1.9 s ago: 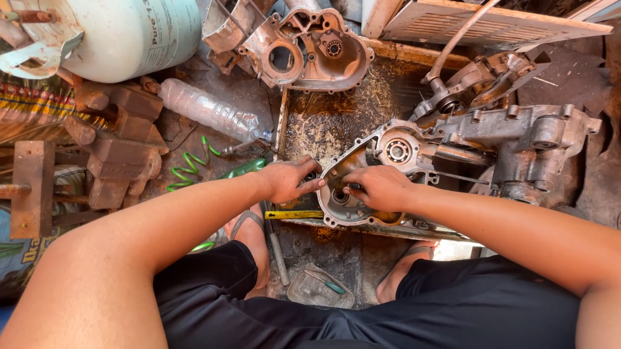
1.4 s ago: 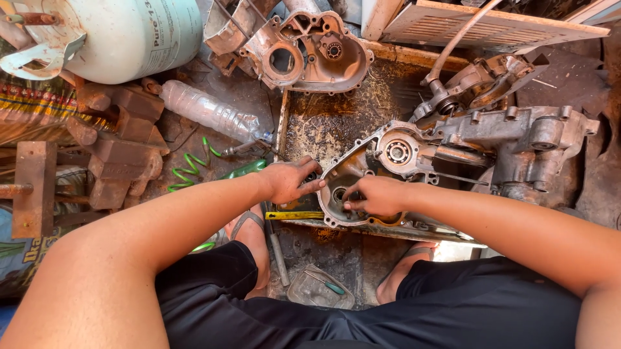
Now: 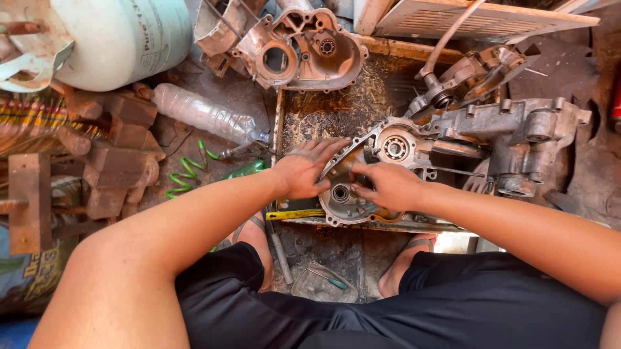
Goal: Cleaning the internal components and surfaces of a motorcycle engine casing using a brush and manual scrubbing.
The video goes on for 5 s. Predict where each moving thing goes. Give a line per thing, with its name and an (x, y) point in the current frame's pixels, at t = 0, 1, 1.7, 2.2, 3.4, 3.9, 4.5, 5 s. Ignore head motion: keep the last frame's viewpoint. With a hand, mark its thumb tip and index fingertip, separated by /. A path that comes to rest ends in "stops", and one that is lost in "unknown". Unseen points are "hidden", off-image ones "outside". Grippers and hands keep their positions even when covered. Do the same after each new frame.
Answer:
small cleaning brush: (361, 179) (363, 181) (362, 170) (370, 170) (372, 166) (357, 179) (355, 186) (355, 192)
left hand: (326, 182)/(346, 138) (343, 158)/(362, 129) stops
right hand: (358, 188)/(348, 182) (358, 183)/(362, 180) (358, 165)/(357, 180) (362, 164)/(374, 176) (361, 166)/(367, 171) (345, 180)/(352, 182) (345, 187)/(353, 191) (346, 196)/(355, 197)

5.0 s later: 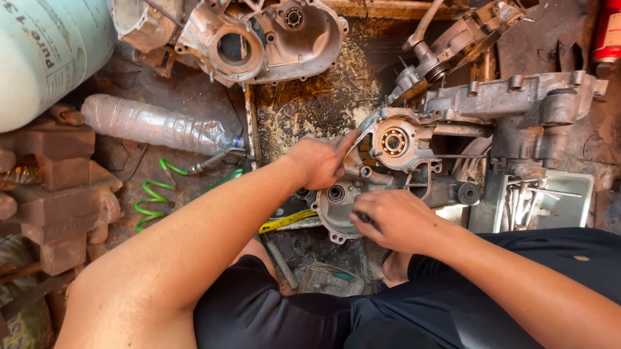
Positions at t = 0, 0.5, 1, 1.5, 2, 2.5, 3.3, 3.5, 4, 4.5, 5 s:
small cleaning brush: (362, 216) (361, 218) (370, 199) (368, 204) (360, 212) (357, 209) (372, 196) (368, 195) (359, 200) (364, 195) (361, 207)
right hand: (354, 223)/(362, 220) (362, 224)/(363, 217) (355, 202)/(375, 219) (356, 203)/(366, 213) (352, 215)/(360, 217) (351, 215)/(358, 215) (362, 199)/(362, 205) (356, 200)/(360, 199) (351, 204)/(349, 200) (355, 198)/(353, 192) (353, 213)/(353, 210)

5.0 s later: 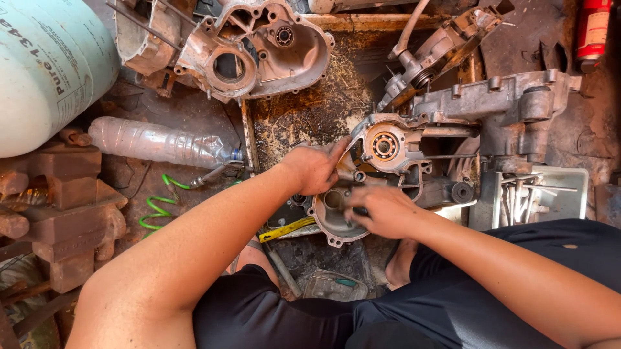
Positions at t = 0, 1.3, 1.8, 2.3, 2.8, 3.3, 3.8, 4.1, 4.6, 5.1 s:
right hand: (347, 217)/(348, 213) (349, 207)/(352, 206) (347, 216)/(344, 212) (341, 221)/(342, 219) (342, 223)/(343, 220) (341, 215)/(342, 212) (343, 210)/(344, 206) (346, 211)/(349, 206) (344, 211)/(346, 206) (345, 204)/(346, 199)

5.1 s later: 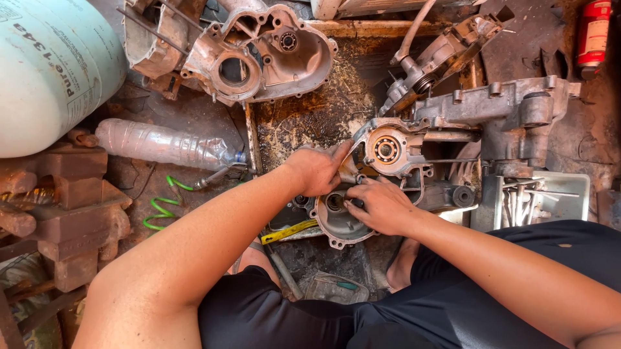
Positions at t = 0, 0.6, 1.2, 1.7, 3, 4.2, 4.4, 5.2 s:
small cleaning brush: (354, 202) (352, 211) (349, 197) (348, 207) (347, 201) (352, 228) (361, 239) (365, 256)
long metal engine casing: (421, 146) (422, 146) (422, 147) (421, 147) (422, 147) (435, 174) (431, 168) (419, 149)
left hand: (334, 177)/(348, 141) (334, 177)/(348, 141) (335, 178)/(348, 142) (336, 177)/(349, 142) (335, 183)/(349, 144) (340, 285)/(344, 217) (310, 246)/(351, 209) (293, 217)/(305, 187)
right hand: (347, 207)/(349, 202) (342, 218)/(344, 211) (343, 203)/(349, 197) (349, 214)/(351, 211) (344, 208)/(349, 204) (350, 243)/(355, 231) (360, 254)/(358, 246) (365, 266)/(359, 260)

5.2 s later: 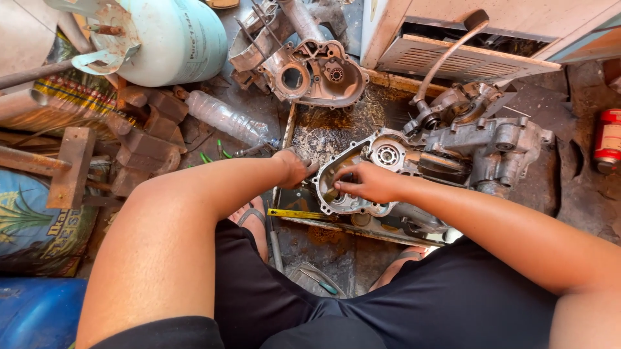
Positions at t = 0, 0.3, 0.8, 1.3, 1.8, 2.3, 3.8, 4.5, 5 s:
small cleaning brush: (340, 182) (344, 180) (346, 185) (351, 192) (342, 182) (354, 172) (349, 168) (352, 176) (353, 176)
right hand: (337, 186)/(335, 188) (337, 184)/(336, 182) (345, 190)/(346, 188) (349, 199)/(354, 198) (338, 186)/(345, 190) (350, 179)/(357, 183) (345, 173)/(353, 177) (352, 183)/(357, 181) (352, 182)/(359, 181)

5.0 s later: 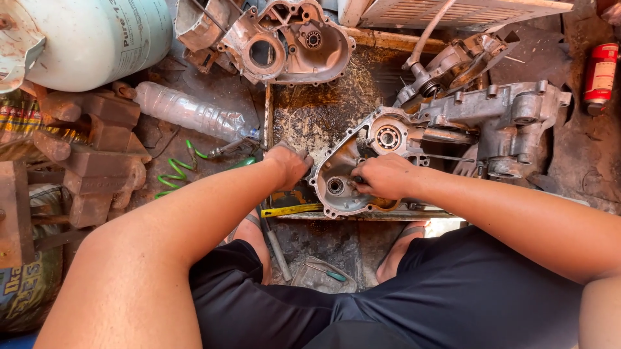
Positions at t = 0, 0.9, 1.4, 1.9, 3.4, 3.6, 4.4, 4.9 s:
small cleaning brush: (358, 179) (354, 184) (357, 179) (356, 191) (353, 191) (352, 188) (345, 181) (349, 183)
left hand: (290, 180)/(304, 163) (292, 179)/(305, 161) (292, 180)/(305, 161) (289, 181)/(307, 162) (332, 178)/(319, 162) (330, 177)/(318, 159) (328, 174)/(331, 146) (327, 171)/(329, 147)
right hand: (359, 186)/(366, 184) (356, 192)/(359, 187) (357, 191)/(362, 186) (353, 197)/(355, 197) (349, 198)/(350, 198) (346, 195)/(346, 194) (342, 186)/(343, 181) (346, 188)/(346, 188)

